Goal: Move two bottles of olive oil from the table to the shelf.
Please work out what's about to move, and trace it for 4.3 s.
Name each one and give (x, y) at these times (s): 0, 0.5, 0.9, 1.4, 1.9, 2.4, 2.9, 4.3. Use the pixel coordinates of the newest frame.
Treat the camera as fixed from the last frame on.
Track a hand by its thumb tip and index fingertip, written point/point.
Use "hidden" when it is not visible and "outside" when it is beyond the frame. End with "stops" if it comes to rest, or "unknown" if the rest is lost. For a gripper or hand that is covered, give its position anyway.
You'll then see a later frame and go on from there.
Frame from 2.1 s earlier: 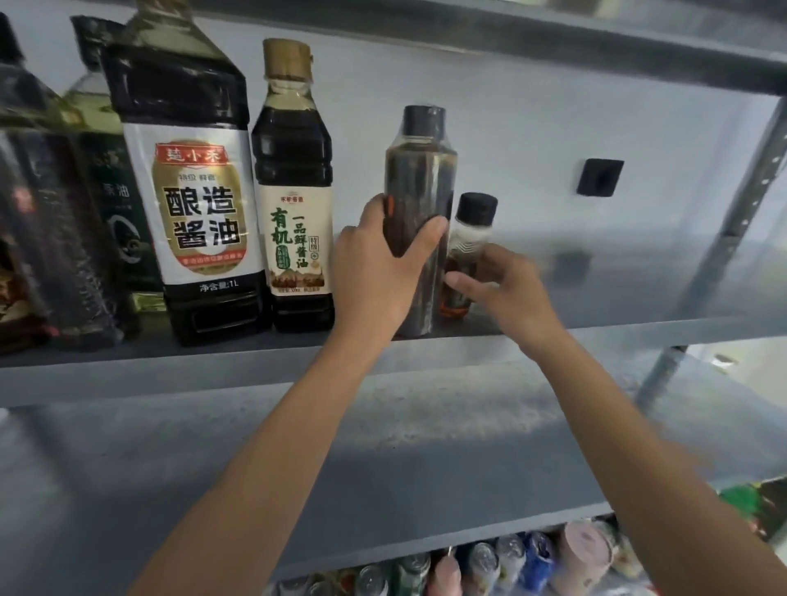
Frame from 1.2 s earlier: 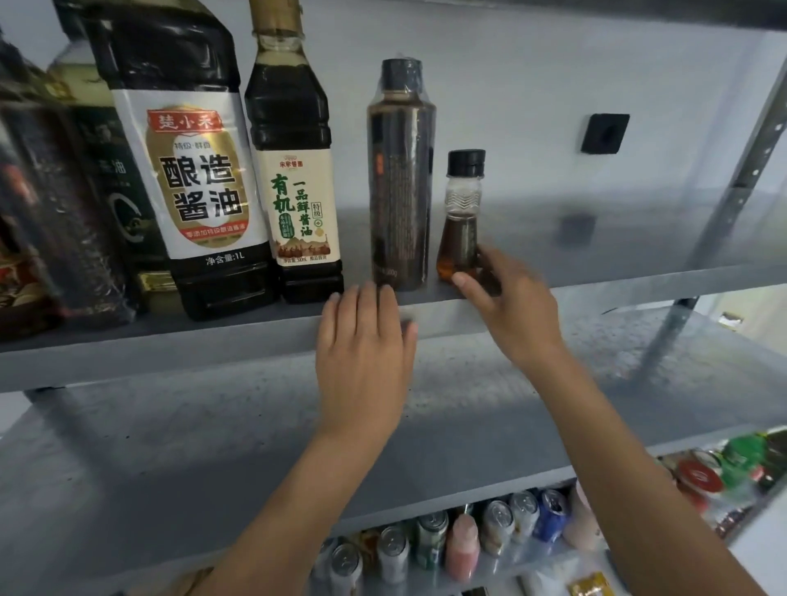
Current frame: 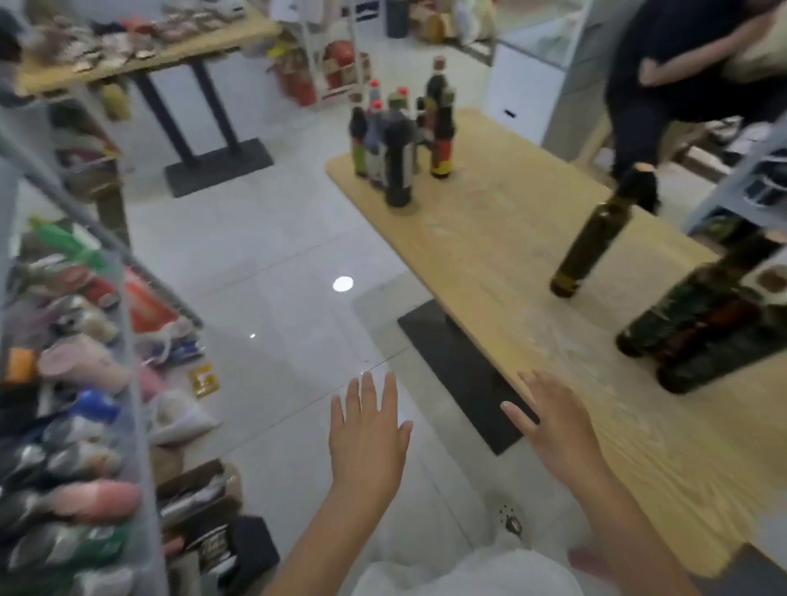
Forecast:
tall green olive oil bottle: (682, 305) (682, 305) (687, 295) (682, 318) (607, 363) (345, 360) outside hidden
tall green olive oil bottle: (732, 348) (732, 348) (729, 341) (726, 343) (659, 378) (430, 335) outside hidden
left hand: (410, 409)/(389, 360) (631, 358)/(614, 305) (767, 284)/(730, 237) (736, 309)/(727, 283) (646, 346)/(633, 318) (345, 331)/(326, 302) outside unknown
right hand: (504, 398)/(521, 367) (726, 391)/(757, 368) (766, 326)/outside (736, 348)/(772, 310) (656, 389)/(689, 346) (412, 355)/(432, 297) outside unknown

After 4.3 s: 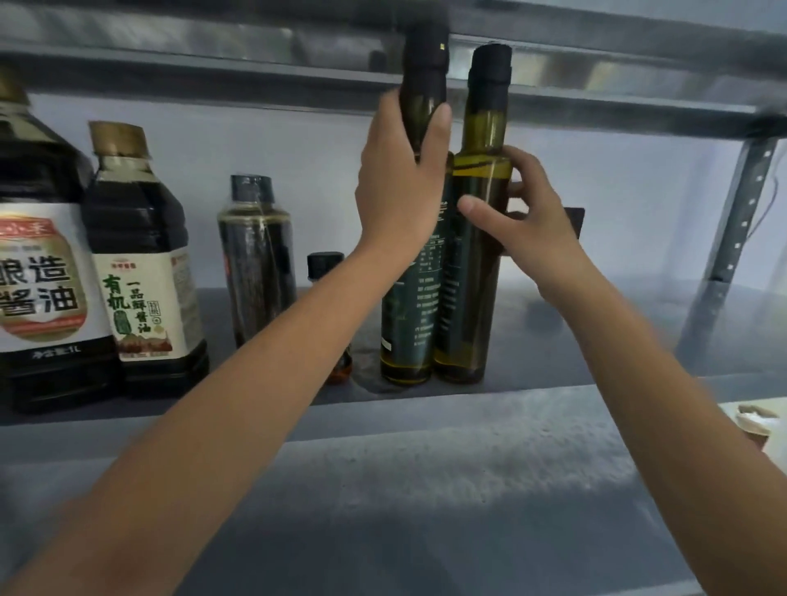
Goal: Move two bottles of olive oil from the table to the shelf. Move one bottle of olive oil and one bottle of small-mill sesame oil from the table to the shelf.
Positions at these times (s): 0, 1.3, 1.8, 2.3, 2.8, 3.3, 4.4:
tall green olive oil bottle: (475, 234) (468, 230) (467, 218) stops
left hand: (445, 109)/(426, 109) (424, 361)/(386, 292) (402, 485)/(391, 416) outside unknown
right hand: (459, 195)/(489, 145) (443, 361)/(459, 313) (462, 455)/(494, 401) outside unknown

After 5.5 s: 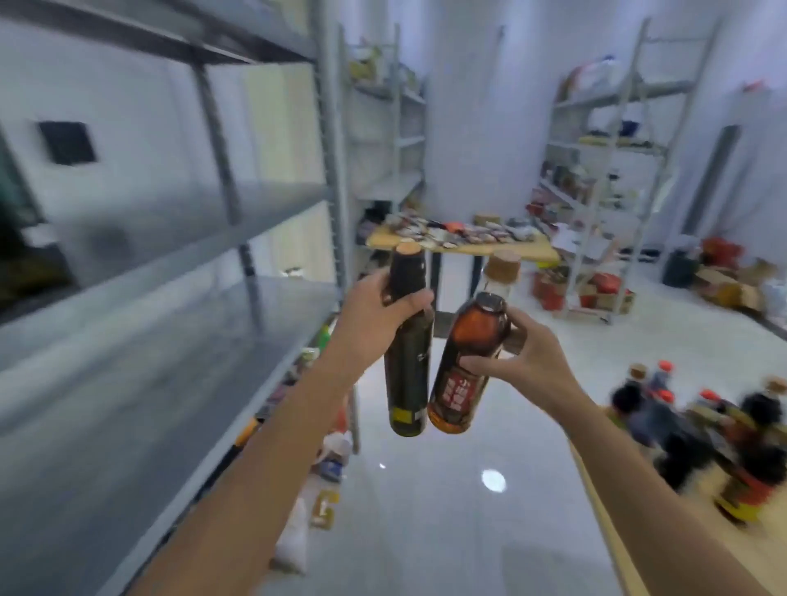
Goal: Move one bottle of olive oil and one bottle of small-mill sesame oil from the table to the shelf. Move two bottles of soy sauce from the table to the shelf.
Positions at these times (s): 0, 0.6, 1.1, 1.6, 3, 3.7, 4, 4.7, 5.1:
tall green olive oil bottle: (408, 344) (156, 165) (122, 106) (69, 126) (68, 195) hidden hidden hidden hidden
red-labelled sesame oil bottle: (471, 350) (228, 165) (191, 134) (146, 160) (139, 190) hidden hidden hidden hidden
left hand: (430, 299)/(422, 285) (157, 50)/(143, 47) outside (100, 60)/(43, 35) (234, 406)/(203, 377) (502, 442)/(507, 409) (577, 410)/(578, 379) (637, 378)/(657, 363) (658, 388)/(680, 376)
right hand: (460, 368)/(475, 321) (216, 173)/(225, 136) (179, 130)/(182, 105) (150, 156)/(136, 143) (297, 367)/(300, 353) (627, 467)/(649, 469) (671, 430)/(733, 435) (660, 430)/(722, 433) (729, 470)/(755, 428)

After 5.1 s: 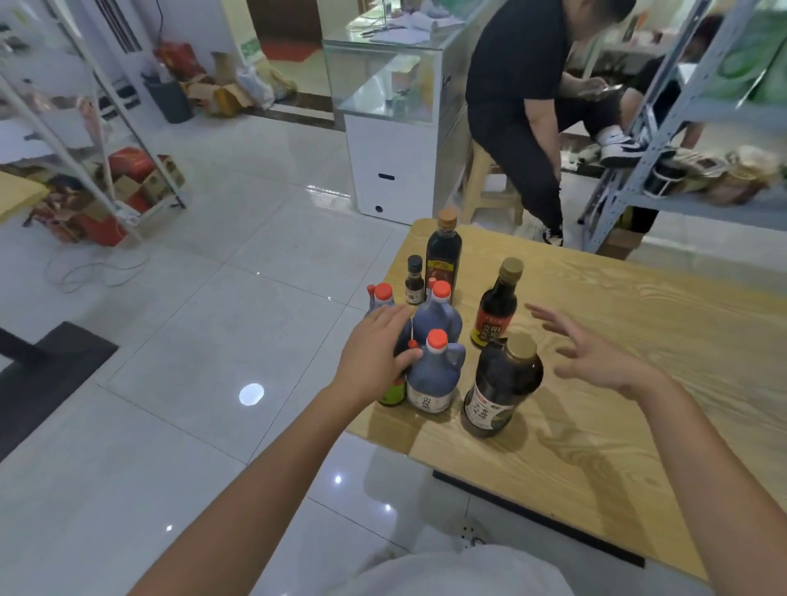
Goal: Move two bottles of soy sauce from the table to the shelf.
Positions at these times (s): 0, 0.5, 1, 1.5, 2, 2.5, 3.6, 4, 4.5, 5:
gold-capped vinegar bottle with red and yellow label: (496, 307) (493, 304) (509, 296) (522, 294) (501, 317) (502, 324) stops
square Danyu vinegar bottle with orange cap: (443, 256) (443, 256) (443, 256) (443, 256) (443, 256) (443, 256) (519, 163) (540, 222) (531, 262) (522, 286)
left hand: (422, 346)/(416, 306) (434, 341)/(429, 315) (438, 338)/(435, 325) stops
right hand: (550, 375)/(519, 308) (489, 266)/(492, 254) (531, 237)/(534, 238) (541, 211)/(535, 223) (499, 279)/(511, 266) (472, 271)/(478, 250) (566, 29)/(562, 74) (550, 70)/(555, 110) (529, 110)/(526, 151) (509, 139)/(513, 177)

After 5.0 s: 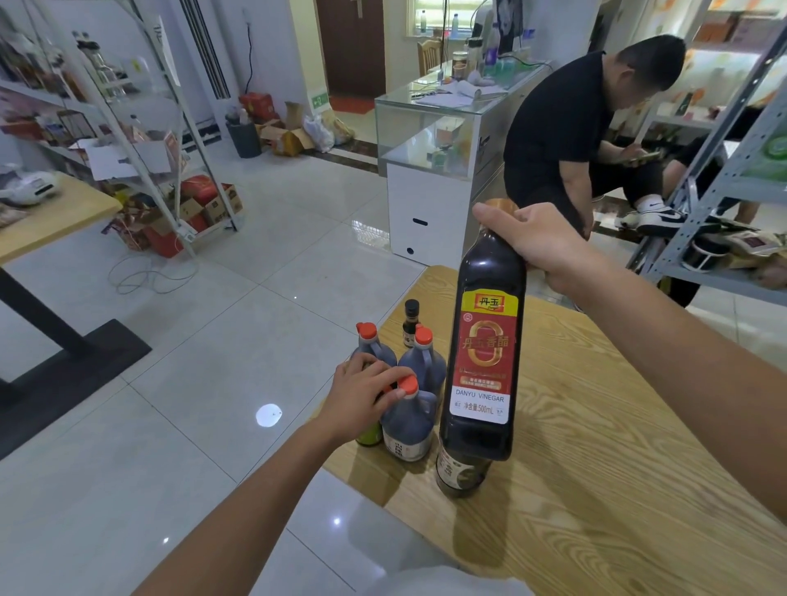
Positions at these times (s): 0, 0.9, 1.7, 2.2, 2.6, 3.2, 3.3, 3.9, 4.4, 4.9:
square Danyu vinegar bottle with orange cap: (486, 340) (521, 455) (511, 472) (518, 469) (524, 468) (526, 464) (525, 462) (490, 533) hidden hidden
large gold-capped dark bottle with white label: (460, 471) (460, 471) (460, 471) (460, 471) (468, 438) (469, 439) (468, 439) (411, 564) hidden hidden
green-labelled vinegar bottle: (369, 431) (369, 431) (369, 408) (365, 420) (356, 421) stops
left hand: (406, 385)/(409, 370) (397, 397)/(411, 367) (367, 395)/(364, 378) (358, 408)/(343, 384) (468, 480)/(457, 408) (501, 471)/(460, 426) (504, 471)/(459, 428) (445, 565)/(385, 529) unknown
right hand: (474, 203)/(480, 237) (525, 418)/(535, 413) (516, 435)/(527, 428) (502, 488)/(537, 442) (501, 492)/(525, 460) (508, 493)/(518, 457) (508, 494)/(514, 458) (479, 559)/(472, 521) unknown

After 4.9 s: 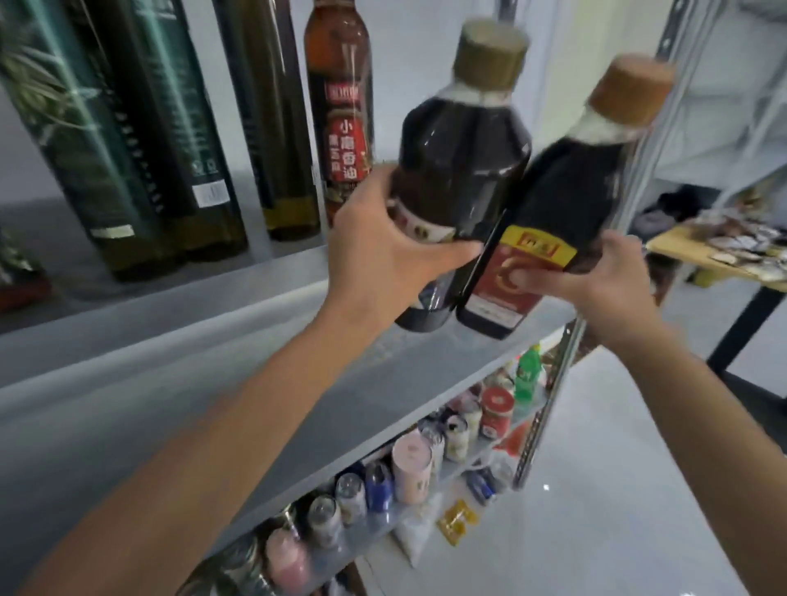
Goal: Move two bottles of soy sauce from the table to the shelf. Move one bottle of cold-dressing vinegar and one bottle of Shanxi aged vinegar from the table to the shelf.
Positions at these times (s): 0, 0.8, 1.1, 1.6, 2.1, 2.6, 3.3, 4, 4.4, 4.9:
square Danyu vinegar bottle with orange cap: (550, 215) (563, 70) (541, 71) (540, 71) (537, 122) (537, 122) hidden hidden hidden hidden
large gold-capped dark bottle with white label: (453, 184) (501, 66) (486, 69) (493, 64) (487, 79) (487, 79) hidden hidden hidden hidden
left hand: (479, 249)/(427, 187) (520, 66)/(482, 56) (500, 70)/(463, 62) (487, 154)/(449, 112) (485, 297)/(473, 252) outside/(544, 594) outside outside outside outside
right hand: (506, 284)/(523, 244) (524, 101)/(535, 89) (507, 104)/(515, 93) (496, 164)/(513, 145) (526, 301)/(538, 275) outside outside outside outside outside

